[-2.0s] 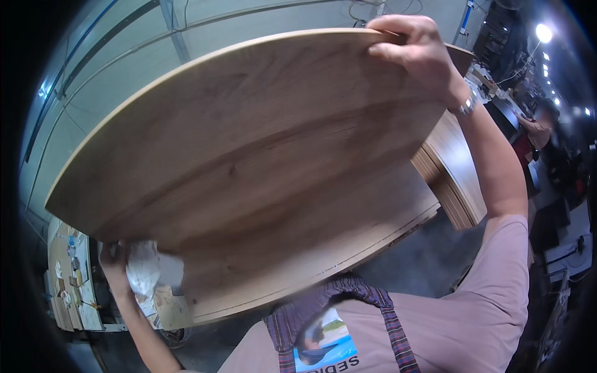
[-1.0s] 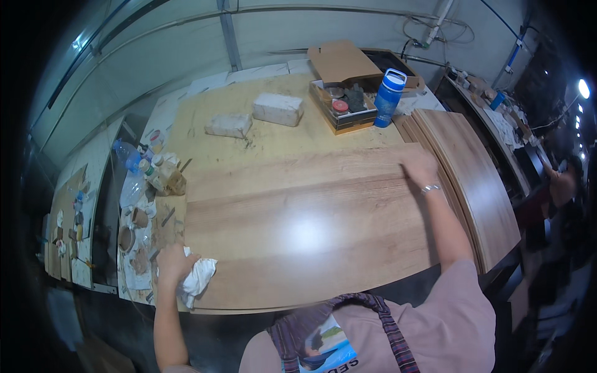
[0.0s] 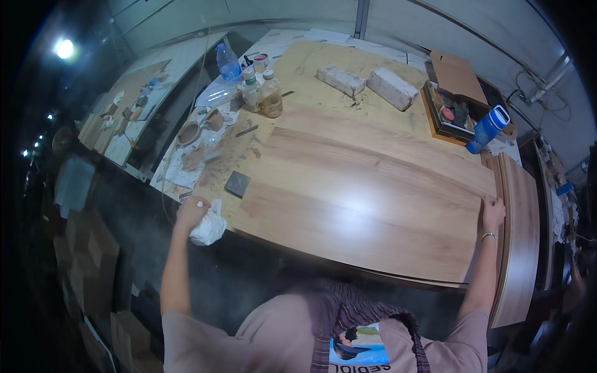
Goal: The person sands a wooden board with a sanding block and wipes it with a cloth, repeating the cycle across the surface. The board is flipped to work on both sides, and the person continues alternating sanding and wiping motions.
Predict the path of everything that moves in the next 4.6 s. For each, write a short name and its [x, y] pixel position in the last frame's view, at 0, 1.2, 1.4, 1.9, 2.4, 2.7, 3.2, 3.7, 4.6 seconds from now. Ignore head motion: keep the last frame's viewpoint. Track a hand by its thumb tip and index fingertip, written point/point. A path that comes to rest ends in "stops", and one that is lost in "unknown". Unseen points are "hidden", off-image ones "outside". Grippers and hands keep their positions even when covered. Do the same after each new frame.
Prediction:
wooden board: [359, 205] [397, 221] stops
white cloth: [209, 226] [244, 225] [238, 229] [245, 222] [243, 227] [238, 226] [226, 216] [251, 173] [393, 154]
small light gray sanding block: hidden [226, 161] [208, 152] [241, 132] [303, 101] [347, 109] [375, 122] [403, 131] [513, 197]
left hand: [208, 205]/[206, 205] [232, 215]/[232, 209] [228, 212]/[228, 206] [242, 202]/[243, 195] [240, 209]/[241, 203] [233, 208]/[234, 202] [221, 197]/[222, 192] [239, 154]/[241, 141] [400, 152]/[405, 138]
right hand: [486, 196]/[497, 198] [227, 156]/[226, 154] [208, 154]/[209, 151] [250, 122]/[247, 125] [304, 106]/[309, 107] [342, 113]/[342, 113] [375, 127]/[376, 130] [406, 136]/[408, 138] [511, 196]/[512, 199]

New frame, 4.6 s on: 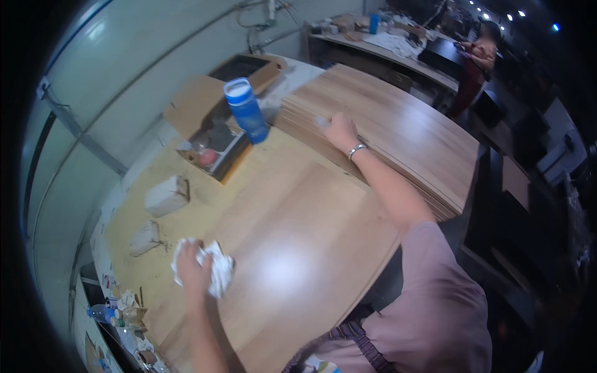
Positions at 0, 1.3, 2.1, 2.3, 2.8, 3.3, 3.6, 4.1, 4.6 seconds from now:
white cloth: [209, 267] [208, 254] [204, 298] [199, 299] [199, 299] [196, 299] outside outside [400, 228]
small light gray sanding block: [323, 123] [421, 230] outside outside outside outside outside hidden hidden
left hand: [210, 259]/[198, 245] [203, 238]/[200, 228] [185, 299]/[165, 282] [167, 343]/[149, 328] outside outside outside/[167, 371] [168, 364]/[157, 355] outside/[172, 361]
right hand: [320, 127]/[326, 125] [418, 237]/[421, 227] outside outside outside [196, 318]/[188, 295] outside outside [400, 244]/[390, 230]

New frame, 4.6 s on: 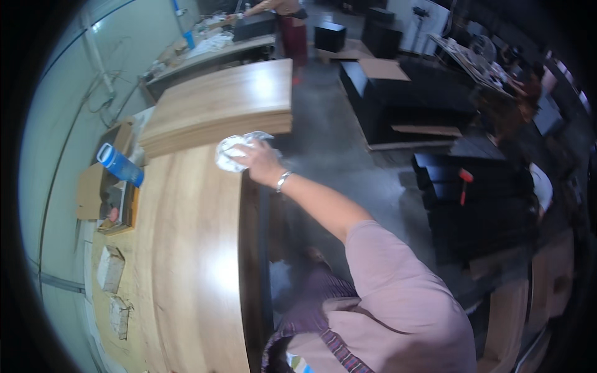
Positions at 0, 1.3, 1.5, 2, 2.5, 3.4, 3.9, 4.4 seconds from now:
wooden board: [198, 266] [198, 266] [198, 266] [210, 272] [186, 217] [226, 124] [219, 115] [222, 113]
white cloth: [239, 152] [172, 259] [203, 324] outside [268, 315] [240, 181] [222, 149] [231, 172]
left hand: outside/[158, 372] [167, 263]/[157, 258] [187, 333]/[175, 322] [253, 359]/[236, 354] [251, 319]/[237, 310] [244, 162]/[242, 150] [237, 127]/[236, 120] [229, 142]/[228, 146]
right hand: [249, 162]/[232, 159] [260, 235]/[238, 233] [265, 242]/[244, 239] [171, 220]/[158, 213] [126, 157]/[135, 138] [253, 71]/[259, 70] [246, 74]/[249, 73] [236, 80]/[242, 79]

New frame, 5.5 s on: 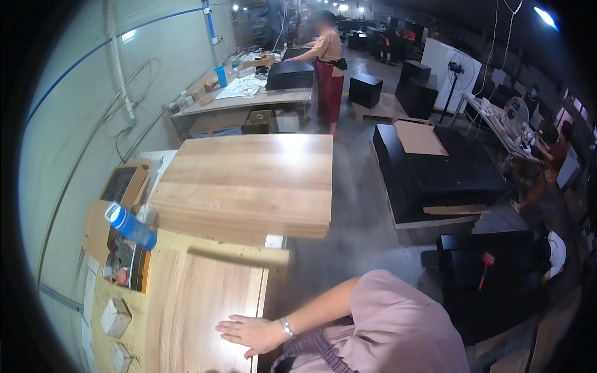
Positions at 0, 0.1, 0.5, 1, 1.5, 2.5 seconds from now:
left hand: outside/[173, 372] outside outside outside unknown
right hand: [249, 357]/[223, 334] [246, 361]/[223, 337] [244, 354]/[227, 339] [247, 344]/[229, 338] [248, 340]/[230, 332] outside

